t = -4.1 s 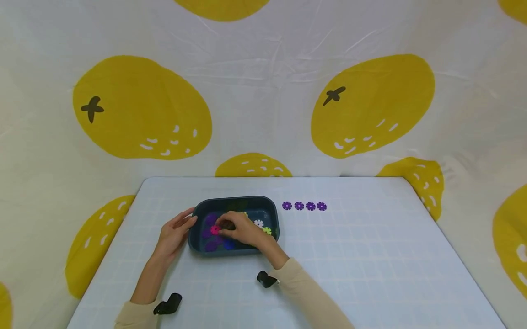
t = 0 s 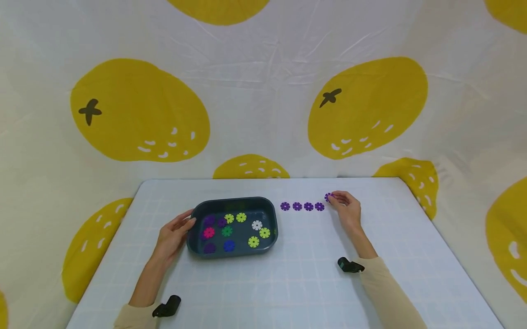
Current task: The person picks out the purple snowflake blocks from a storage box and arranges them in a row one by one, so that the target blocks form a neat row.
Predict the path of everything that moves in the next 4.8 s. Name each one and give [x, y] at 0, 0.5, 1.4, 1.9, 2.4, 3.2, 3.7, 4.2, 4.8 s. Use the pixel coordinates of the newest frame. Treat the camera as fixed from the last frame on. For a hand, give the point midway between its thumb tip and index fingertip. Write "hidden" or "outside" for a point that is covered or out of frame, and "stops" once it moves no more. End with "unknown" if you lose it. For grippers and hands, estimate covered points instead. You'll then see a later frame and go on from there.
right hand: [331, 196] [333, 202] [333, 201] [315, 196] [282, 192] [244, 201] [229, 208] [219, 216] [219, 223]

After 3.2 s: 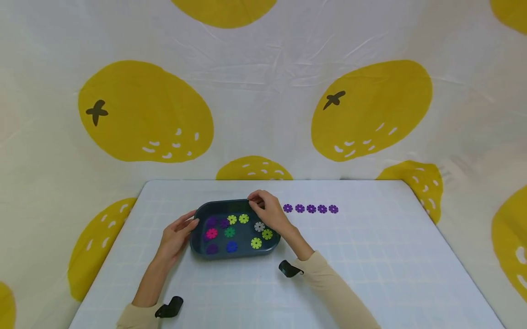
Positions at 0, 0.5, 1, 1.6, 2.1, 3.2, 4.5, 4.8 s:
purple snowflake block: [224, 223] [224, 223] [224, 223] [224, 223] [224, 222] [244, 200] [303, 192] [316, 193]
right hand: [247, 202] [232, 209] [222, 216] [222, 224] [220, 225] [246, 200] [305, 191] [319, 193]

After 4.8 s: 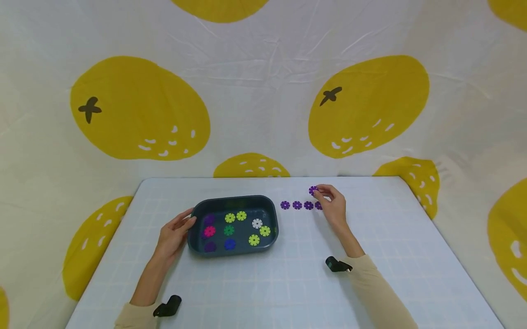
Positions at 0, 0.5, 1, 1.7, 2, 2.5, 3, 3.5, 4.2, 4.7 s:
purple snowflake block: [313, 190] [332, 195] [341, 203] stops
right hand: [316, 190] [336, 194] [346, 201] [343, 200] [332, 197] [308, 192] [281, 194] [253, 204] [222, 220] [210, 231]

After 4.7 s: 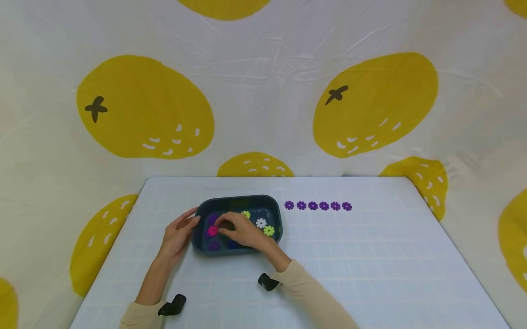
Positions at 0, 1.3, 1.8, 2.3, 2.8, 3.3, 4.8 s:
purple snowflake block: [213, 246] [214, 244] [221, 229] [239, 215] [258, 201] [283, 196] [351, 198]
right hand: [214, 230] [209, 248] [219, 231] [235, 217] [256, 203] [283, 195] [355, 196]

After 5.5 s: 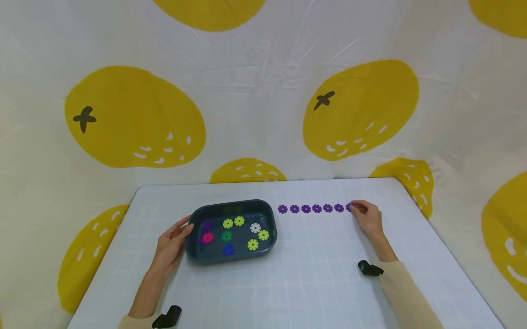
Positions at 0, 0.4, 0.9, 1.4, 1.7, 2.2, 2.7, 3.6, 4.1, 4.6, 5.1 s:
right hand: [354, 206] [354, 205] [343, 198] [321, 196] [302, 195] [266, 200] [243, 210] [212, 223] [198, 238] [201, 243] [201, 245]

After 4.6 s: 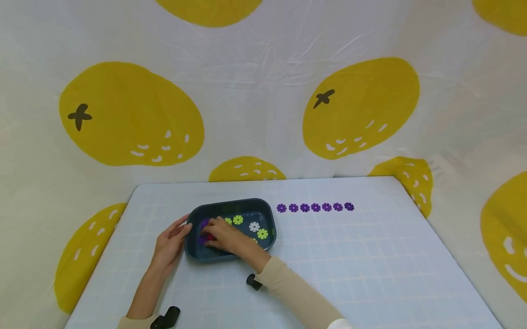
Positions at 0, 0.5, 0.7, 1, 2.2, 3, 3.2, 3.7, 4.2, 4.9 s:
purple snowflake block: [205, 225] [203, 232] [204, 234] [208, 236] [250, 213] [285, 198] [294, 198] [314, 196] [335, 198] [356, 202]
right hand: [199, 242] [200, 245] [200, 246] [207, 244] [249, 214] [286, 199] [295, 198] [317, 196] [338, 198] [360, 201]

